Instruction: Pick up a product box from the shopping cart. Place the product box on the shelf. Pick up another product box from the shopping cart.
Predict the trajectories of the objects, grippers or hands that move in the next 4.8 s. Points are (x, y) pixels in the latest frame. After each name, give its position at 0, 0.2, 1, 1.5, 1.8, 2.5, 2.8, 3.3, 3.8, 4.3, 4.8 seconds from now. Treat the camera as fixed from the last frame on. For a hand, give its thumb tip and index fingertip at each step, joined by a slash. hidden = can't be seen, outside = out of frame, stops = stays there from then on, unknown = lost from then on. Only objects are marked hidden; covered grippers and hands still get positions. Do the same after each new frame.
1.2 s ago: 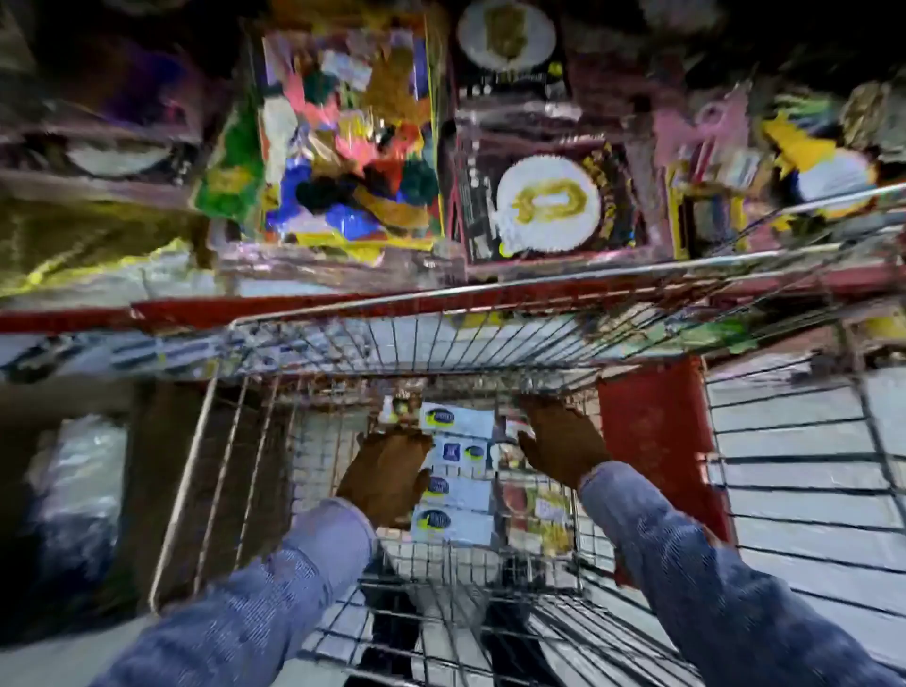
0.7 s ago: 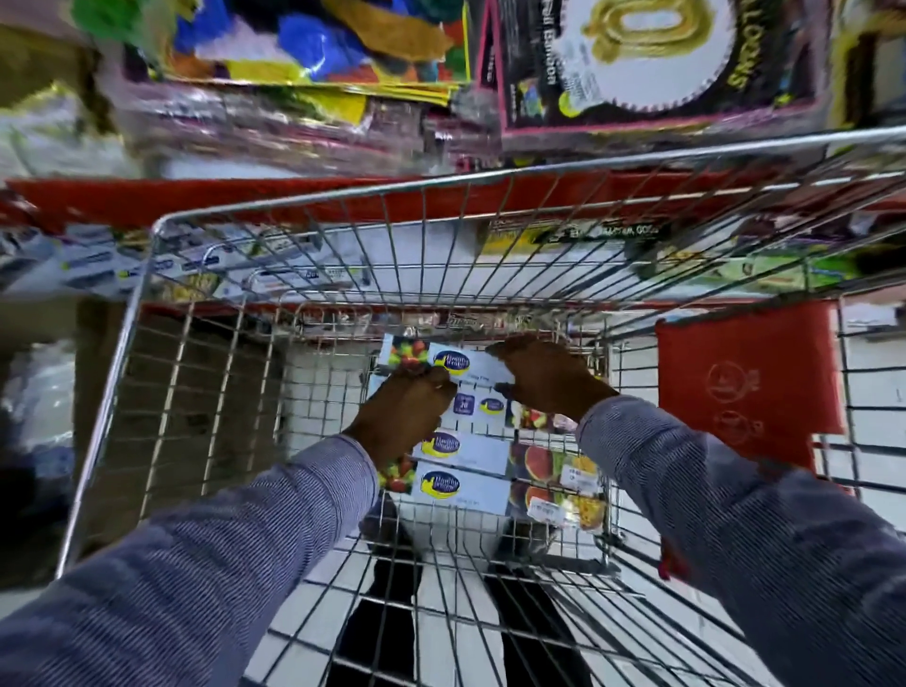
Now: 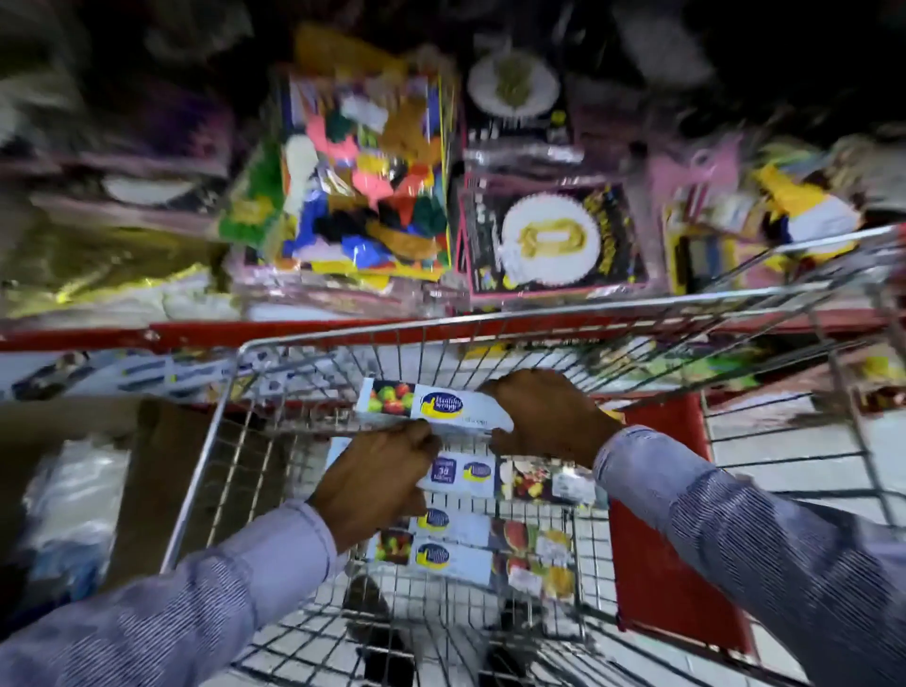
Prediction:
light blue food wrap box: (481, 411) (477, 344) hidden outside outside outside outside outside outside outside hidden
light blue food wrap box: (460, 475) (477, 456) hidden hidden outside outside outside outside outside stops
left hand: (411, 493)/(428, 443) (394, 500)/(402, 418) unknown
right hand: (487, 438)/(488, 399) (502, 389)/(498, 325) unknown

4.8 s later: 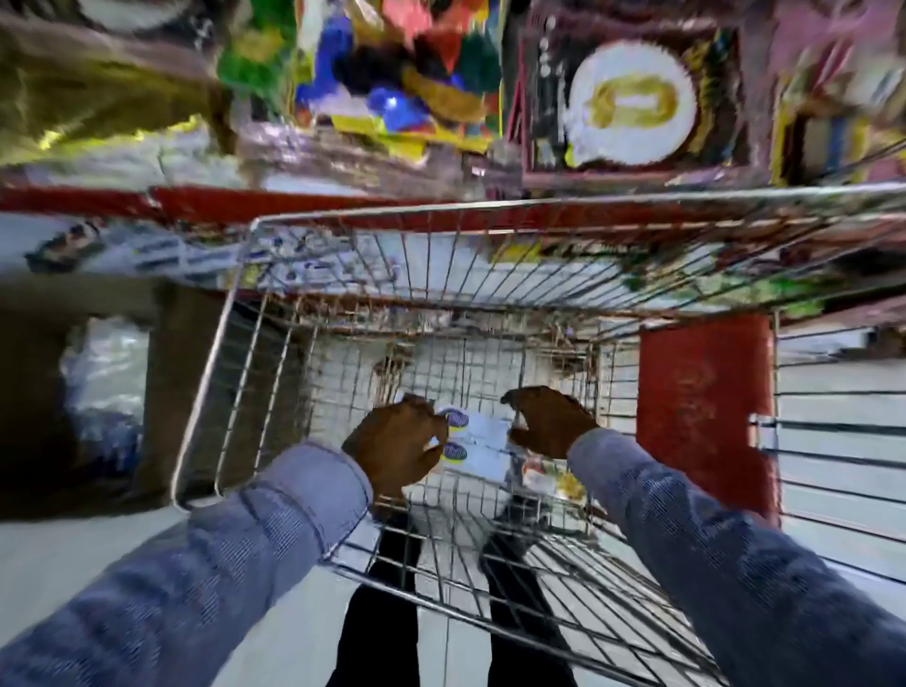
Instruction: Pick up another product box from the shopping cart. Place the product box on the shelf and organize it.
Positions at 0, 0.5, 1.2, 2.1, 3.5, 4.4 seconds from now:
light blue food wrap box: (488, 429) (487, 419) (498, 352) hidden hidden hidden
light blue food wrap box: (486, 463) (483, 464) (496, 442) hidden hidden hidden
right hand: (511, 428)/(507, 392) (509, 454)/(503, 413) (520, 387)/(520, 336) unknown

